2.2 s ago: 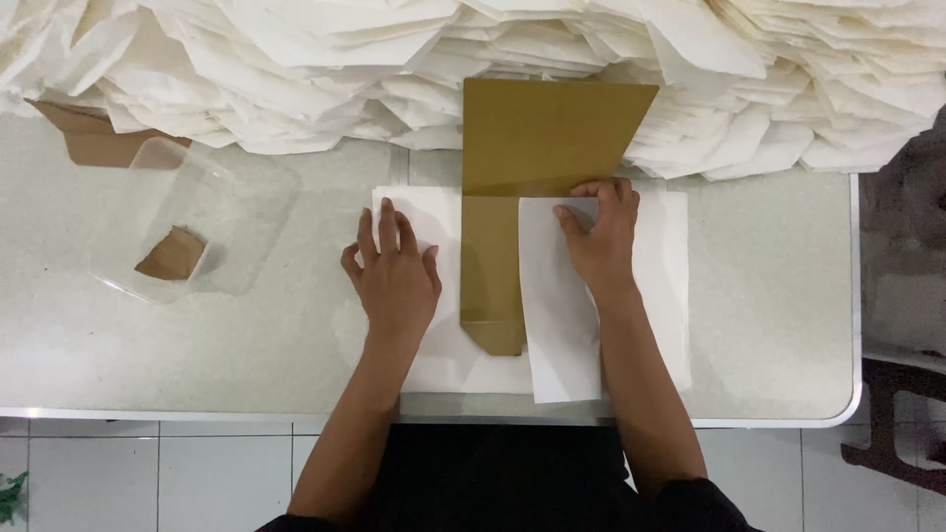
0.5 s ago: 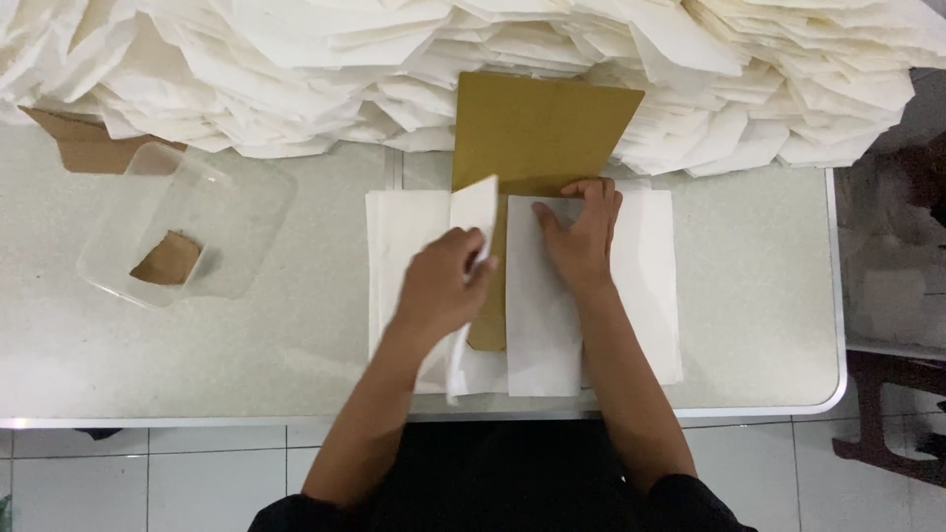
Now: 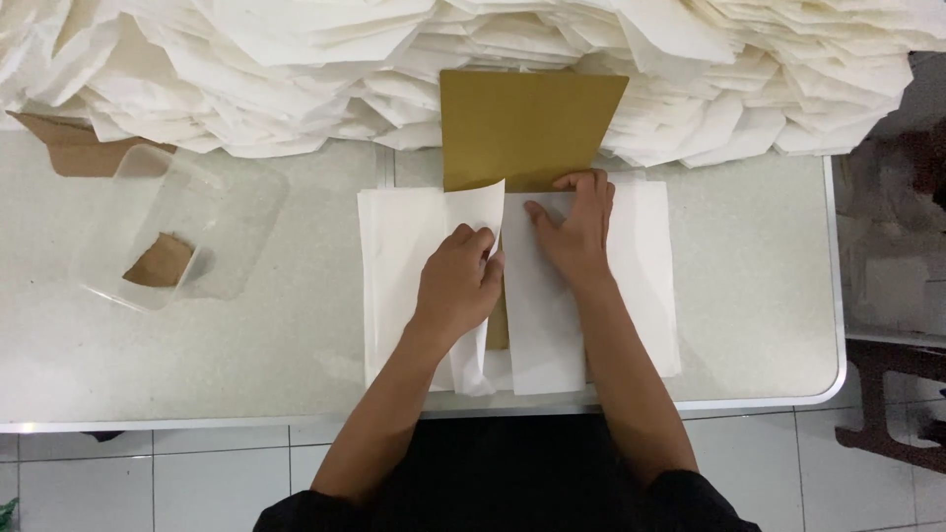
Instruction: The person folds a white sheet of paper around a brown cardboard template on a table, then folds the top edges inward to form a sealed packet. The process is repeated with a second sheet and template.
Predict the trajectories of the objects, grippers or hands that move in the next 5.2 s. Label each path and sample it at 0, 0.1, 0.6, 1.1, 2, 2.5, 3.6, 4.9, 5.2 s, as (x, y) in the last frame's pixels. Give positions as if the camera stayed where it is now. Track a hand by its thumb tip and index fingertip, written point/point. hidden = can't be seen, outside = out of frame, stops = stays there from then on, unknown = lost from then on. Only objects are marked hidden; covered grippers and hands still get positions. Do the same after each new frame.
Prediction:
left hand: (495, 258)/(490, 262) (498, 258)/(493, 262) (517, 297)/(521, 281) (442, 263)/(437, 265) (436, 241)/(435, 242) (437, 292)/(436, 295) (438, 209)/(434, 219) (440, 335)/(438, 346) (449, 291)/(454, 270)

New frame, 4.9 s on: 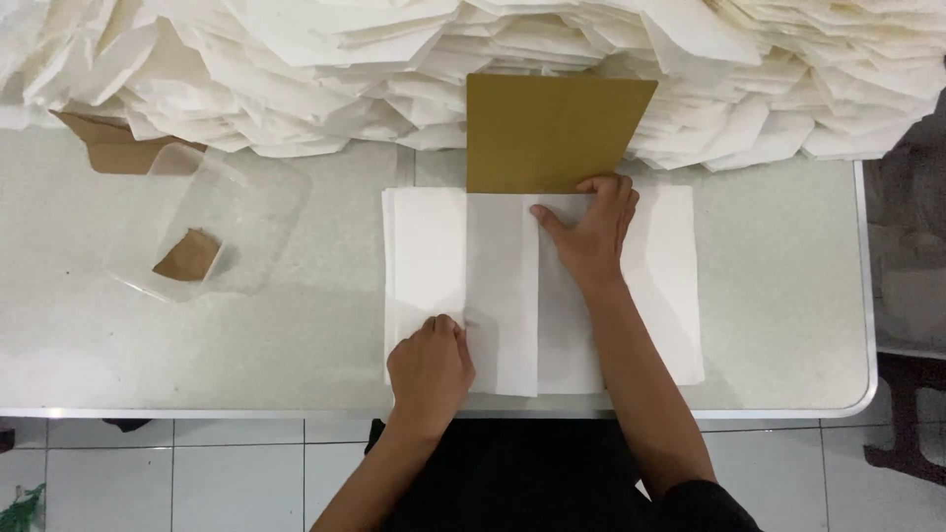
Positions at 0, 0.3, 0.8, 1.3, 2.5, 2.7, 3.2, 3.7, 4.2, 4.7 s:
brown folding cardboard template: (537, 199) (537, 199) (536, 218) (532, 236) (534, 376) (548, 340) (516, 338) stops
white sheet of paper: (534, 293) (534, 294) (533, 295) (532, 305) (658, 296) (603, 242) (519, 242) stops
left hand: (455, 334)/(452, 345) (465, 290)/(469, 269) (522, 301)/(526, 280) (473, 298)/(461, 286) (492, 343)/(500, 339) (393, 273)/(371, 267) (462, 268)/(460, 243) (482, 242)/(473, 213) (482, 260)/(489, 248) (491, 260)/(499, 246)
right hand: (540, 209)/(583, 192) (544, 206)/(582, 193) (642, 220)/(637, 205) (588, 263)/(603, 249) (514, 287)/(560, 272) (461, 330)/(499, 296) (488, 270)/(496, 256) (544, 236)/(556, 215) (551, 259)/(550, 246) (512, 266)/(521, 232)

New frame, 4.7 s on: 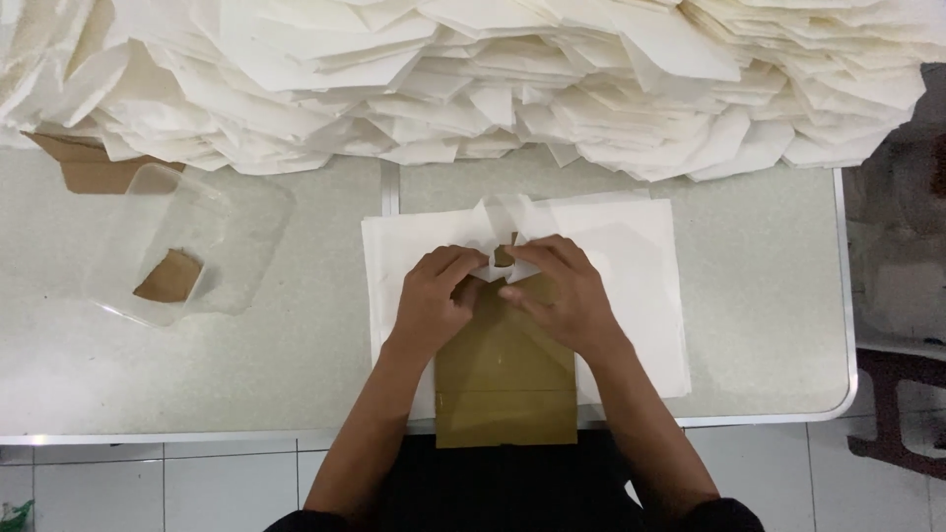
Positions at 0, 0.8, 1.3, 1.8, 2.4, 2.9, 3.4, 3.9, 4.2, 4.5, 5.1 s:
left hand: (479, 276)/(487, 263) (474, 268)/(475, 256) (494, 286)/(505, 282) (472, 294)/(479, 304) (476, 303)/(480, 311) (498, 346)/(500, 320) (500, 285)/(514, 262) stops
right hand: (500, 285)/(508, 250) (484, 279)/(507, 251) (529, 284)/(530, 264) (532, 292)/(522, 291) (531, 286)/(516, 288) (521, 330)/(501, 317) (506, 354)/(508, 343) (563, 263)/(573, 271) (548, 266)/(566, 270) (549, 263)/(564, 270) (545, 275)/(555, 281)

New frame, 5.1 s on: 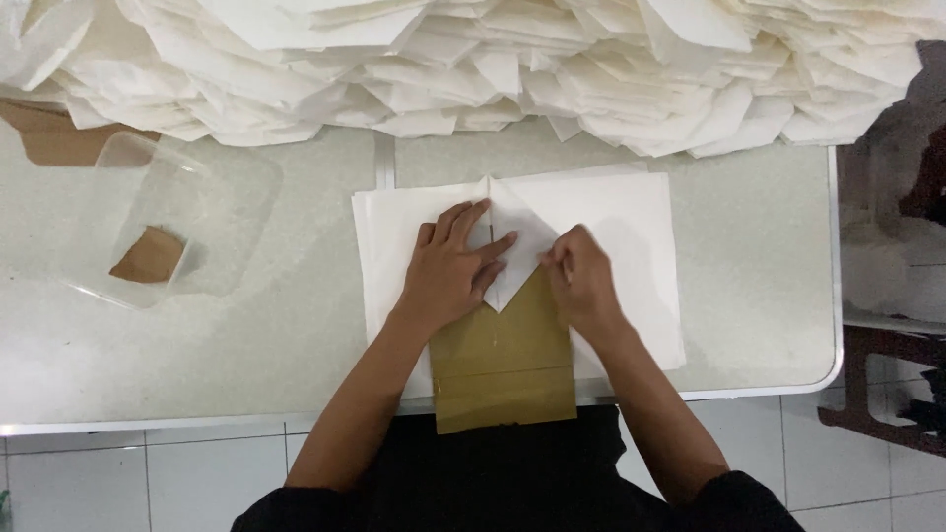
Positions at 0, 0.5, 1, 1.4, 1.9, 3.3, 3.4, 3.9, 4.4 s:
left hand: (502, 264)/(512, 241) (500, 264)/(511, 240) (501, 264)/(512, 241) (502, 263)/(515, 239) (485, 285)/(477, 285) (493, 308)/(482, 309) (499, 312)/(487, 313) (471, 292)/(473, 268) (472, 290)/(478, 262)
right hand: (546, 252)/(557, 258) (512, 305)/(520, 308) (546, 263)/(556, 266) (537, 265)/(546, 270) (488, 232)/(477, 214) (489, 229)/(477, 208) (489, 229)/(479, 208) (440, 228)/(462, 168) (459, 206)/(478, 155)

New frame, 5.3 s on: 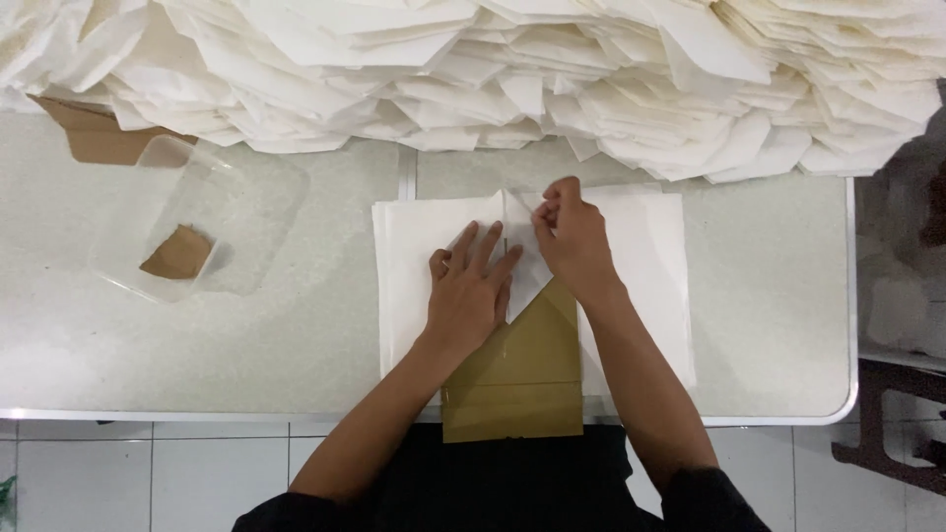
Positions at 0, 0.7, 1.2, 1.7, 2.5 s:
left hand: (505, 279)/(518, 252) (503, 282)/(516, 252) (519, 306)/(519, 261) (513, 335)/(516, 303) (475, 300)/(490, 273)
right hand: (539, 219)/(548, 200) (513, 187)/(517, 167) (515, 243)/(520, 206) (547, 300)/(556, 279) (567, 281)/(557, 271)

